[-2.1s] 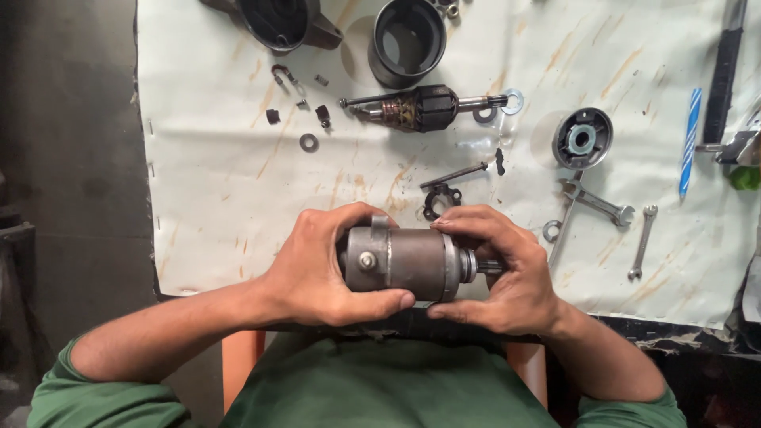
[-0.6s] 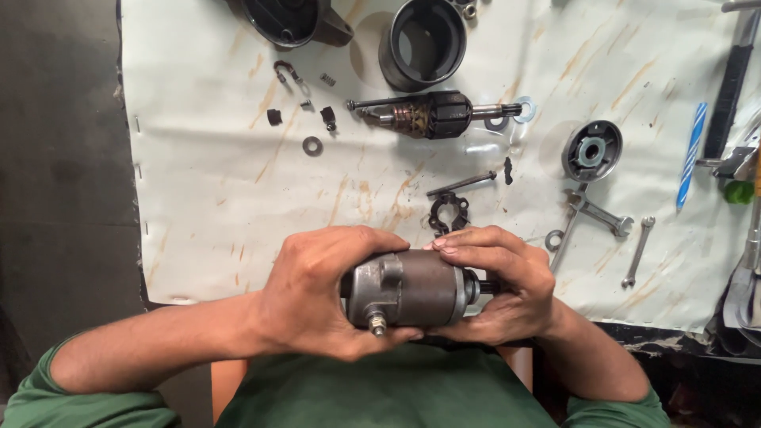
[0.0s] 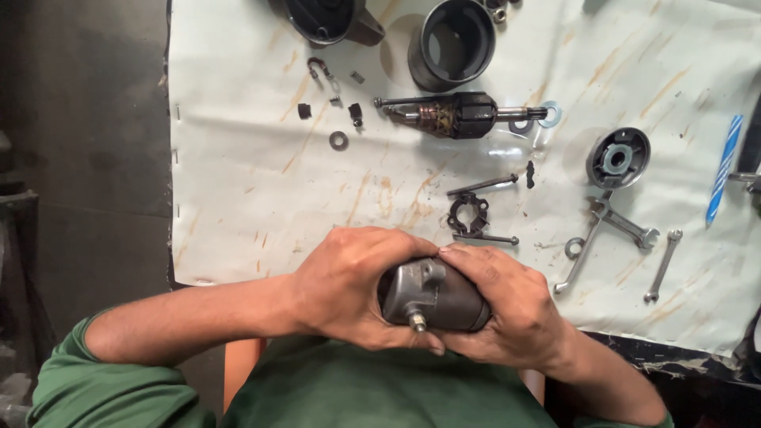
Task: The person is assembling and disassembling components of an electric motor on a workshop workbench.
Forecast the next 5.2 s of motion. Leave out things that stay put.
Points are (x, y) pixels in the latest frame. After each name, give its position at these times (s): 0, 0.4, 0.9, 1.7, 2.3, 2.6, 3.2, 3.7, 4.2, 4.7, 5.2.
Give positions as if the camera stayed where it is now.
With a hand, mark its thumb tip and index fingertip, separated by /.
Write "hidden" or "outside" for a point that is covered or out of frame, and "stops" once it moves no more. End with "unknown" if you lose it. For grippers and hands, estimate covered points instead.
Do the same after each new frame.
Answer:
motor end cover with armature and shaft: (410, 292) (405, 284) (410, 285) (414, 284) (371, 239) (370, 231) (348, 253) stops
brown cylindrical motor housing: (458, 300) (459, 296) (473, 311) (486, 309) (534, 271) (532, 259) (515, 295) (476, 334) (475, 352) (475, 367) (487, 352)
round silver motor front cap: (495, 306) (498, 318) (503, 335) (531, 324) hidden hidden hidden (427, 338) (427, 353) (428, 371) (449, 369)
tabbed metal washer: hidden hidden hidden hidden (525, 272) (528, 261) (505, 293) hidden hidden hidden hidden
left hand: (436, 348)/(435, 254) (434, 340)/(421, 255) (425, 343)/(421, 265) (420, 279)/(409, 280) (359, 270)/(381, 212) (360, 269)/(373, 199) (375, 315)/(372, 240) (430, 340)/(441, 280) (433, 373)/(445, 302) (432, 392)/(442, 317) (481, 406)/(460, 326)
right hand: (431, 326)/(448, 248) (440, 317)/(464, 262) (445, 328)/(472, 264) (475, 352)/(493, 265) (531, 317)/(539, 227) (519, 303)/(526, 218) (492, 343)/(512, 252) (465, 371)/(484, 285) (461, 380)/(465, 304) (467, 395)/(462, 319) (494, 364)/(465, 294)

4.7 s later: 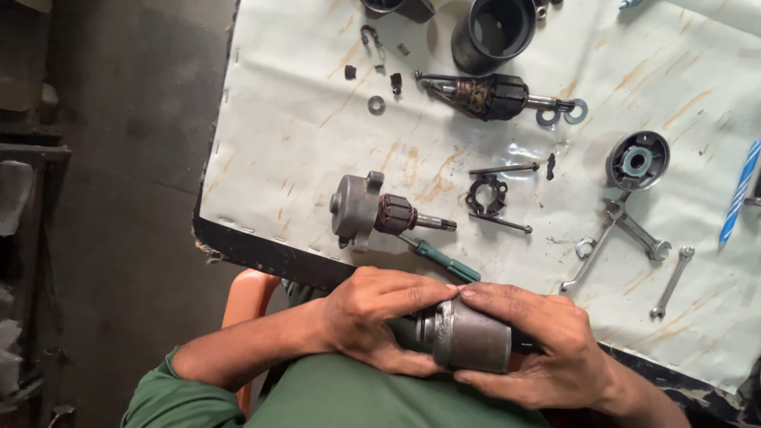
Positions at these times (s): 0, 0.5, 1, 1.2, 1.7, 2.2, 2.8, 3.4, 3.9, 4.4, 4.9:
motor end cover with armature and shaft: (377, 212) (377, 212) (377, 212) (377, 212) (377, 212) (377, 212) (377, 212) (377, 212) (377, 212) (344, 224) (307, 213)
brown cylindrical motor housing: (478, 339) (492, 325) (489, 349) (495, 350) (524, 317) (517, 309) (525, 310) (532, 283) (539, 296) (565, 308) (566, 306)
round silver motor front cap: (434, 331) (454, 327) (425, 308) (433, 357) (451, 313) (463, 289) (457, 285) (444, 273) (448, 280) stops
tabbed metal washer: hidden hidden hidden hidden hidden hidden (527, 309) (531, 280) (540, 293) (566, 305) (565, 301)
left hand: (432, 363)/(452, 285) (481, 377)/(470, 291) (442, 334)/(433, 263) (437, 373)/(439, 291) (473, 341)/(460, 267) (474, 319)/(456, 275) (461, 306)/(464, 270) (434, 299)/(471, 262) (305, 263)/(359, 243) (309, 254)/(359, 185) (281, 283)/(284, 163)
right hand: (466, 369)/(471, 289) (498, 337)/(474, 276) (505, 357)/(494, 290) (528, 367)/(497, 297) (561, 337)/(542, 277) (489, 331)/(550, 275) (599, 321)/(524, 275) (575, 292)/(520, 265) (528, 322)/(558, 268) (557, 334)/(586, 280) (547, 325)/(588, 285)

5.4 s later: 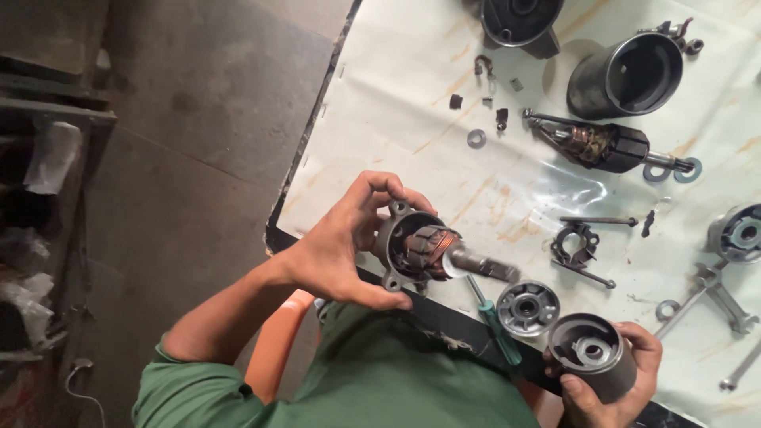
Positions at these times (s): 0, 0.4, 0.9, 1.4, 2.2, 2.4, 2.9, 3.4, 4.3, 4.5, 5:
motor end cover with armature and shaft: (426, 250) (416, 238) (435, 264) (451, 270) (457, 278) (456, 279) (452, 289) (468, 279) (453, 288) stops
brown cylindrical motor housing: (591, 355) (629, 313) (593, 306) (553, 298) (538, 303) (539, 304) (552, 319) (554, 330) (520, 305) (517, 307) (511, 306)
left hand: (401, 306)/(406, 198) (386, 199)/(431, 221) (433, 227)/(438, 251) (449, 236)/(434, 238) (457, 252)/(442, 245) (456, 255)/(443, 249) (452, 262)/(444, 259) (463, 297)/(468, 255) (460, 291)/(433, 265) (460, 293)/(439, 264) (457, 294)/(439, 263)
right hand: (568, 374)/(615, 337) (680, 356)/(642, 265) (549, 341)/(598, 262) (519, 329)/(573, 264) (507, 340)/(550, 266) (509, 345)/(548, 267) (511, 348)/(582, 290) (528, 371)/(565, 288) (495, 354)/(523, 265) (485, 349)/(522, 263) (487, 341)/(516, 263)

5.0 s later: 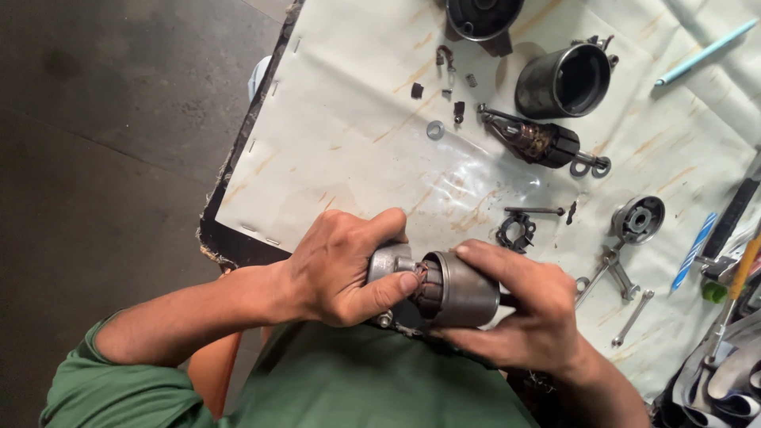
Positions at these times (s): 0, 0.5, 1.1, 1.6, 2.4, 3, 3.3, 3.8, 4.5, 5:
motor end cover with armature and shaft: (401, 276) (400, 276) (397, 263) (402, 263) (407, 265) (399, 266) (394, 269) (385, 269) (370, 283) (380, 302)
brown cylindrical motor housing: (461, 289) (451, 291) (449, 277) (450, 274) (454, 272) (453, 276) (445, 285) (428, 279) (412, 274) (386, 297)
tabbed metal washer: hidden hidden hidden hidden hidden hidden hidden hidden (418, 278) (387, 289)
left hand: (413, 284)/(389, 251) (412, 278)/(389, 248) (409, 262)/(393, 239) (419, 277)/(398, 235) (436, 312)/(418, 224) (434, 311)/(412, 228) (416, 291)/(409, 241) (396, 267)/(407, 226) (406, 317)/(405, 211) (403, 330)/(398, 259)
right hand: (439, 323)/(466, 247) (434, 312)/(457, 253) (431, 305)/(444, 235) (423, 307)/(442, 229) (437, 307)/(449, 227) (440, 319)/(428, 239) (435, 325)/(420, 242) (432, 282)/(417, 229) (402, 313)/(434, 234) (435, 306)/(418, 289)

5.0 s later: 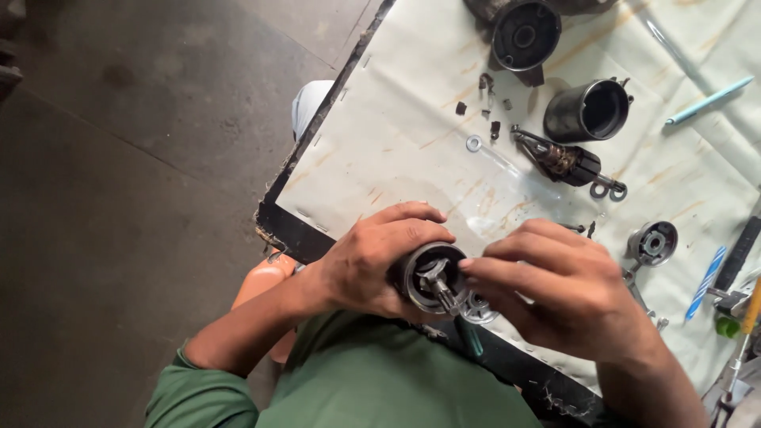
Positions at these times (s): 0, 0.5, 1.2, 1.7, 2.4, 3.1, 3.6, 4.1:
motor end cover with armature and shaft: (426, 281) (428, 285) (431, 289) (444, 294) (433, 305) (423, 249) (489, 275) (503, 295)
brown cylindrical motor housing: (432, 276) (430, 278) (431, 283) (447, 291) (438, 296) (399, 232) (454, 248) (471, 263)
tabbed metal washer: (432, 271) (429, 272) (521, 285) stops
left hand: (444, 310)/(447, 240) (439, 312)/(439, 240) (442, 291)/(446, 238) (448, 303)/(455, 246) (446, 309)/(451, 255) (430, 269)/(416, 199) (449, 263)/(460, 195) (485, 296)/(476, 208)
right hand: (478, 284)/(469, 261) (467, 290)/(441, 258) (532, 294)/(532, 286) (519, 310)/(527, 298) (475, 312)/(464, 299) (444, 303)/(468, 245) (465, 303)/(476, 223) (446, 332)/(515, 256)

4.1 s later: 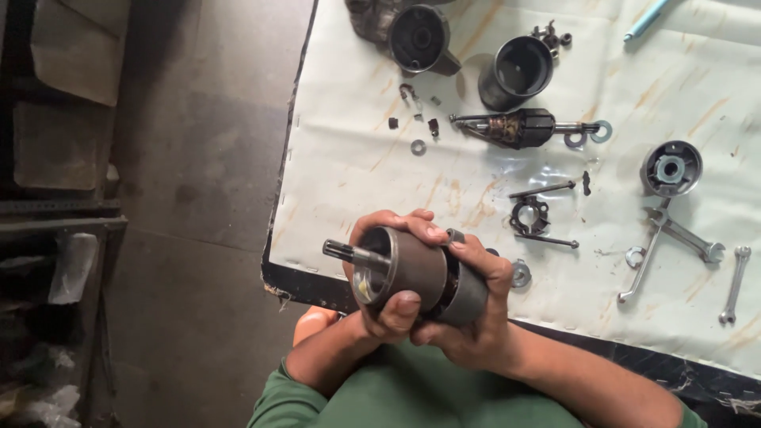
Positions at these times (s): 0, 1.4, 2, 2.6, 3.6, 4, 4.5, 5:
motor end cover with armature and shaft: (461, 291) (460, 283) (470, 282) (467, 283) (470, 281) (482, 292) (473, 303) (475, 309)
brown cylindrical motor housing: (402, 271) (428, 269) (432, 278) (420, 265) (413, 278) (408, 281) (407, 296) (401, 297)
left hand: (416, 299)/(401, 219) (458, 323)/(449, 221) (467, 338)/(439, 235) (407, 307)/(424, 216) (423, 363)/(415, 223) (430, 368)/(408, 228) (423, 394)/(400, 248) (414, 400)/(384, 248)
right hand: (416, 340)/(462, 249) (501, 254)/(427, 256) (442, 328)/(490, 268) (500, 306)/(466, 229) (441, 344)/(491, 234) (470, 347)/(464, 251) (487, 322)/(443, 270) (460, 358)/(460, 263)

